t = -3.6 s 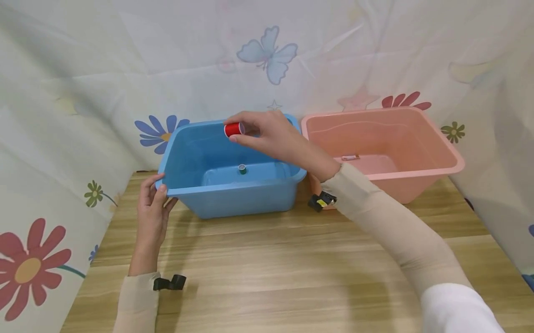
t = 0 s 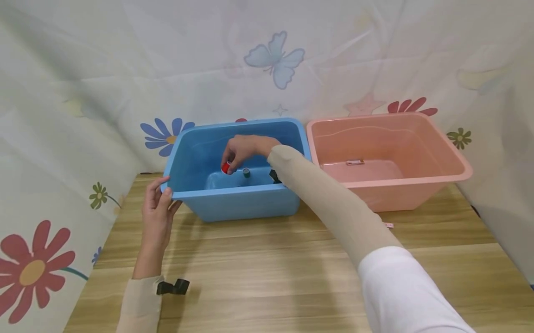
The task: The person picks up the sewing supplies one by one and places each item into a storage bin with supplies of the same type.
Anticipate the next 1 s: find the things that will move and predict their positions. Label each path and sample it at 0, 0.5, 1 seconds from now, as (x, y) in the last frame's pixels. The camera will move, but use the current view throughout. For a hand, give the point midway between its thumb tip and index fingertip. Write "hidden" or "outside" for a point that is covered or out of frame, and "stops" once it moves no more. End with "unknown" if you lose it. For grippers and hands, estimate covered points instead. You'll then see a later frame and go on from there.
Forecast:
right hand: (221, 171) (216, 165) (210, 144)

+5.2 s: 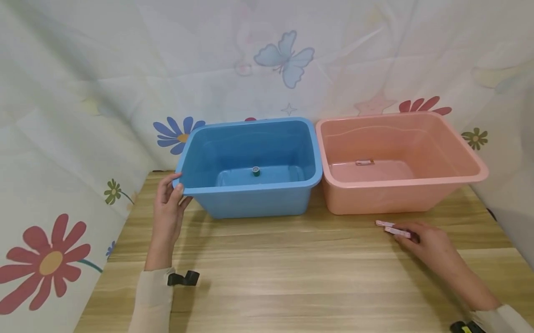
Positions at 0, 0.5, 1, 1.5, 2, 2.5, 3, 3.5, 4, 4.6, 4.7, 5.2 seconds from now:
slim pink and white needle packet: (397, 232) (400, 230) (398, 226) (401, 224) (397, 221) (395, 216) (395, 208) (398, 198) (402, 193) (408, 185) (407, 183) (410, 170)
right hand: (386, 231) (389, 230) (384, 224) (388, 223) (387, 218) (387, 217) (384, 207) (386, 198) (388, 193) (392, 188) (391, 184) (393, 173)

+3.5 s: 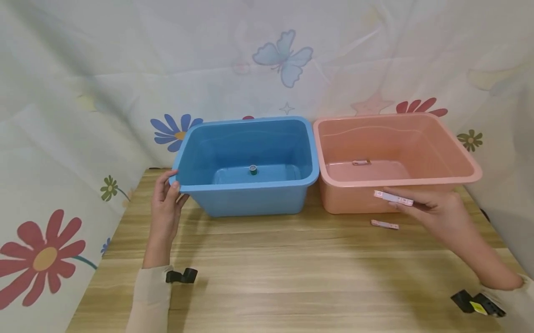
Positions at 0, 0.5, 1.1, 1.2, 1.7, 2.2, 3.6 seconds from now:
slim pink and white needle packet: (393, 198) (397, 192) (403, 184) (402, 182) (405, 169) (406, 155) (398, 126)
right hand: (382, 198) (384, 192) (387, 187) (386, 184) (388, 172) (388, 161) (383, 135)

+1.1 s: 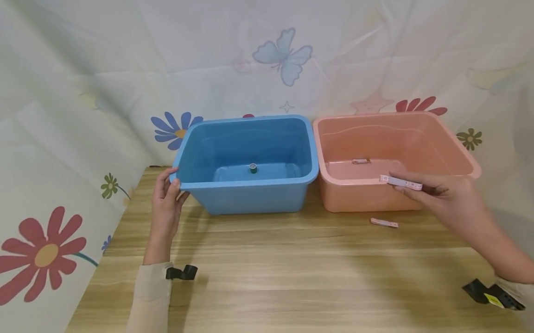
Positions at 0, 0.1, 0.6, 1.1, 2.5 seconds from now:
slim pink and white needle packet: (401, 182) (401, 180) (404, 167) (405, 153) (397, 125)
right hand: (386, 185) (385, 182) (387, 170) (387, 159) (382, 134)

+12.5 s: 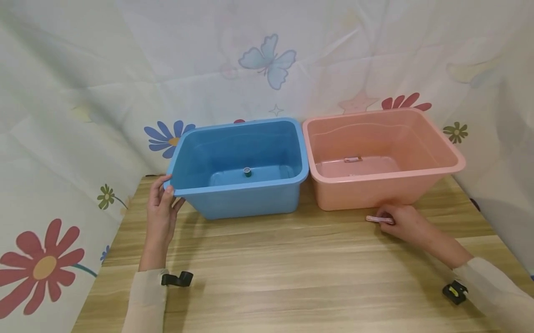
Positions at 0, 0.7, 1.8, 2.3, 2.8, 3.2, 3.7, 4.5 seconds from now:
slim pink and white needle packet: (380, 219) (378, 218) (375, 219) (374, 214) (373, 208) (372, 204) (373, 201) (384, 194)
right hand: (371, 220) (366, 220) (362, 220) (362, 214) (361, 208) (360, 203) (362, 202) (370, 191)

